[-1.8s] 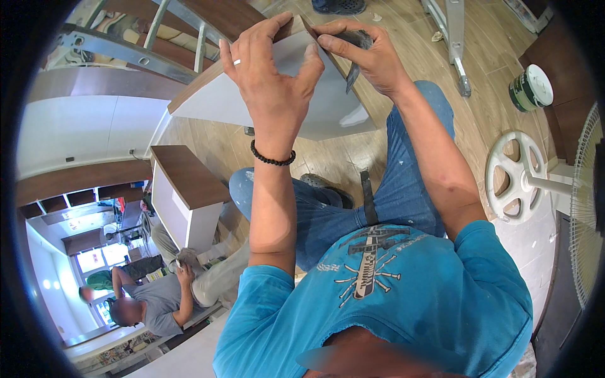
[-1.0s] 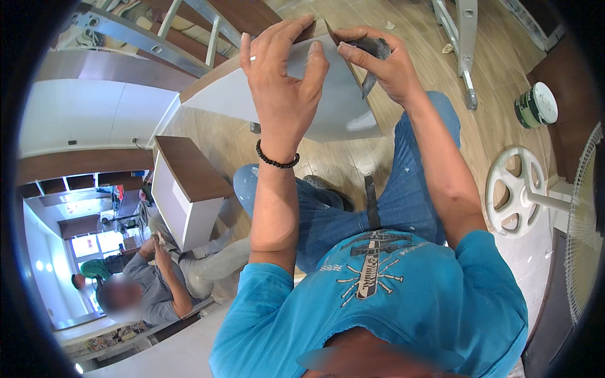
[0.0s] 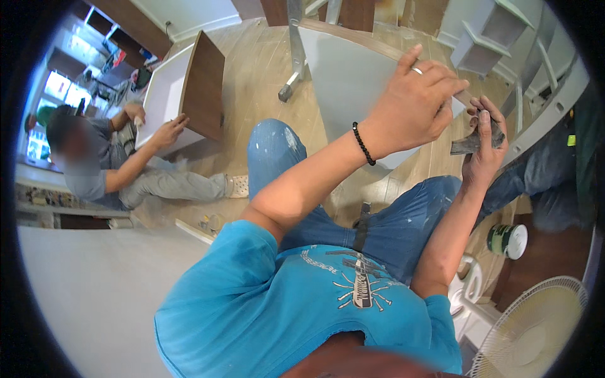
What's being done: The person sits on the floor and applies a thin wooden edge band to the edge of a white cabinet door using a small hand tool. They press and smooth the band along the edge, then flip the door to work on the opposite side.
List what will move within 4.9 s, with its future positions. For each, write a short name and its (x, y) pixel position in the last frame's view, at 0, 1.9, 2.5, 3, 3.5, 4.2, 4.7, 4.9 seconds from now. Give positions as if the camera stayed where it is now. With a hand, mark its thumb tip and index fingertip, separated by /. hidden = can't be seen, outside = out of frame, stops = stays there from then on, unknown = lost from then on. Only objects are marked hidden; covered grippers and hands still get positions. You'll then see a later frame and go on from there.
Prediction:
white cabinet door with wood-grain edge: (364, 90) (391, 96) hidden hidden (374, 97) (356, 79) (349, 74) (347, 77)
small dark metal scraper tool: (475, 142) (502, 64) hidden hidden hidden (468, 316) (471, 315) (473, 314)
left hand: (446, 103)/(462, 87) (349, 25)/(342, 9) unknown
right hand: (482, 111)/(479, 97) (472, 50)/(472, 43) (527, 162)/(530, 164) (417, 235)/(414, 234) (384, 282)/(383, 286) (487, 308)/(488, 319) (489, 309)/(491, 316) (491, 307)/(493, 313)

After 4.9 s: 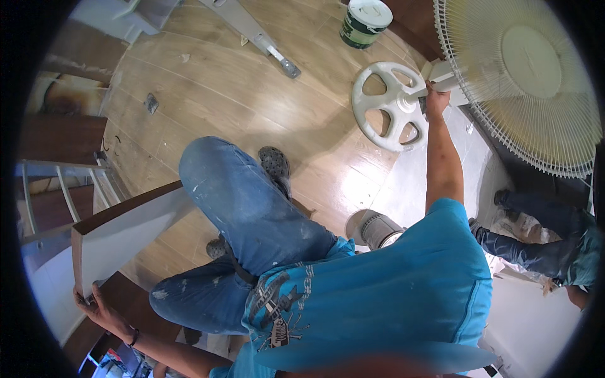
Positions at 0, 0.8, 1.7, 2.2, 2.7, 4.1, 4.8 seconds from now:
white cabinet door with wood-grain edge: (125, 236) (123, 227) (118, 284) (114, 285) (116, 285) (107, 295) (110, 296)
small dark metal scraper tool: (423, 104) (225, 105) (110, 232) (88, 220) hidden (83, 262) (84, 263)
left hand: (89, 284)/(76, 282) (98, 268)/(78, 267) (102, 299)/(84, 305) (109, 302)/(93, 305) (112, 301)/(96, 307) (99, 306)/(90, 304) (101, 306)/(92, 303)
right hand: (426, 80)/(437, 79) (194, 107)/(197, 91) (102, 246)/(91, 223) (91, 231)/(77, 208) unknown

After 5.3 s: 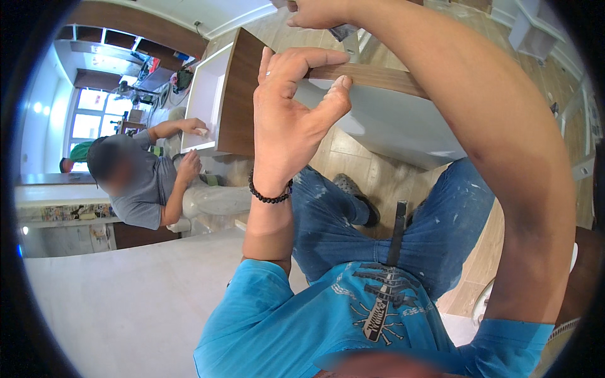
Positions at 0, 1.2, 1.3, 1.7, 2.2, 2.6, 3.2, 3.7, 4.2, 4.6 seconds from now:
white cabinet door with wood-grain edge: (388, 115) (385, 117) (385, 117) (383, 116) (382, 117) (381, 120) (384, 119) (380, 120) (379, 118) (375, 115)
small dark metal scraper tool: (340, 31) (347, 32) (346, 32) (346, 32) (351, 29) stops
left hand: (344, 85)/(341, 63) (326, 83)/(330, 63) (324, 83)/(329, 63) (313, 81)/(322, 62) (306, 82)/(306, 59) (329, 80)/(329, 60) (322, 82)/(325, 61) (318, 82)/(322, 62) (308, 80)/(316, 58) (281, 76)/(290, 55)

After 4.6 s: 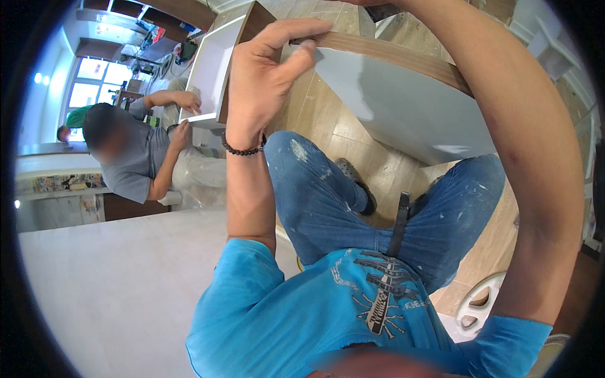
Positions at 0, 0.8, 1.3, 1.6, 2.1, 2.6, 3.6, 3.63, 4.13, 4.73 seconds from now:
white cabinet door with wood-grain edge: (402, 99) (417, 88) (425, 87) (420, 93) (407, 86) stops
small dark metal scraper tool: (381, 12) hidden hidden hidden (382, 4) (396, 14) (397, 21) stops
left hand: (309, 44)/(321, 25) (303, 79)/(301, 76) (307, 71)/(305, 59) (313, 29)/(301, 2) (339, 32)/(338, 7) (336, 32)/(342, 9) (337, 39)/(344, 15) stops
right hand: outside outside outside (344, 5)/outside (343, 8)/outside (343, 6)/outside (345, 12)/(345, 0) stops

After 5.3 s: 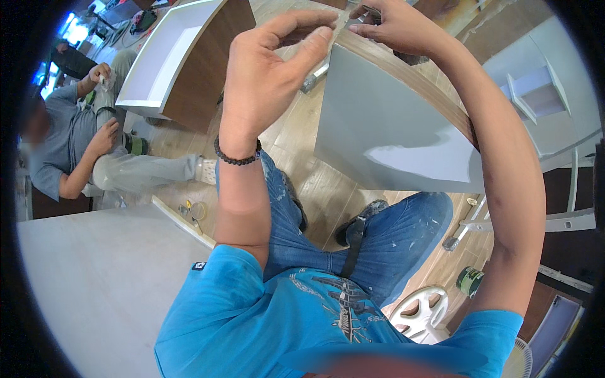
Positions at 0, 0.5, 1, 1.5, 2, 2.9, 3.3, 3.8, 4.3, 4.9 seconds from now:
white cabinet door with wood-grain edge: (389, 123) (392, 124) (392, 124) (393, 122) (395, 124) (395, 126) (393, 126) (396, 126) (393, 126) (381, 139)
small dark metal scraper tool: (406, 55) (405, 56) (403, 57) (401, 57) (399, 58) (397, 60) (396, 61) (397, 61) (399, 61) (386, 38)
left hand: (324, 35)/(328, 20) (341, 47)/(344, 28) (334, 46)/(340, 29) (334, 48)/(339, 30) (333, 48)/(339, 29) (337, 49)/(342, 31) (333, 49)/(339, 31) (325, 47)/(332, 32) (326, 44)/(339, 31) (326, 21)/(325, 20)

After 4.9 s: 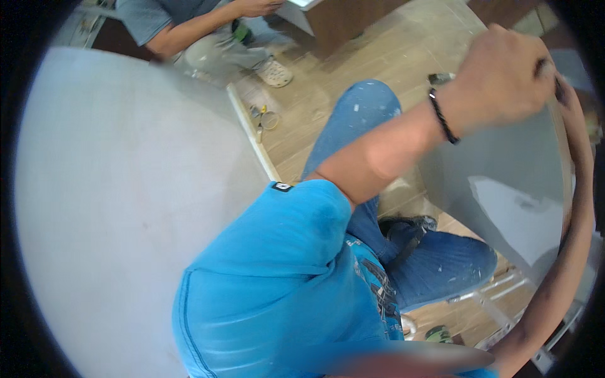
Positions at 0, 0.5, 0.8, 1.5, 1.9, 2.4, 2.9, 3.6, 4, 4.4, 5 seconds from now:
white cabinet door with wood-grain edge: (501, 180) (506, 170) (507, 172) (518, 175) (517, 178) (517, 177) (515, 176) (519, 187) (517, 184) (520, 192) (517, 193)
small dark metal scraper tool: (546, 107) (547, 87) (548, 88) (544, 131) (542, 131) (539, 129) (540, 129) (536, 124) stops
left hand: (543, 76)/(536, 68) (522, 54)/(513, 59) (535, 74)/(532, 70) (533, 88)/(530, 82) (533, 90)/(529, 84) (531, 82)/(524, 79) (528, 82)/(525, 77) (541, 126)/(555, 116) (539, 124)/(554, 117) (543, 146)/(558, 137) (542, 148)/(556, 138)
right hand: (538, 88)/(535, 64) (528, 81)/(531, 71) stops

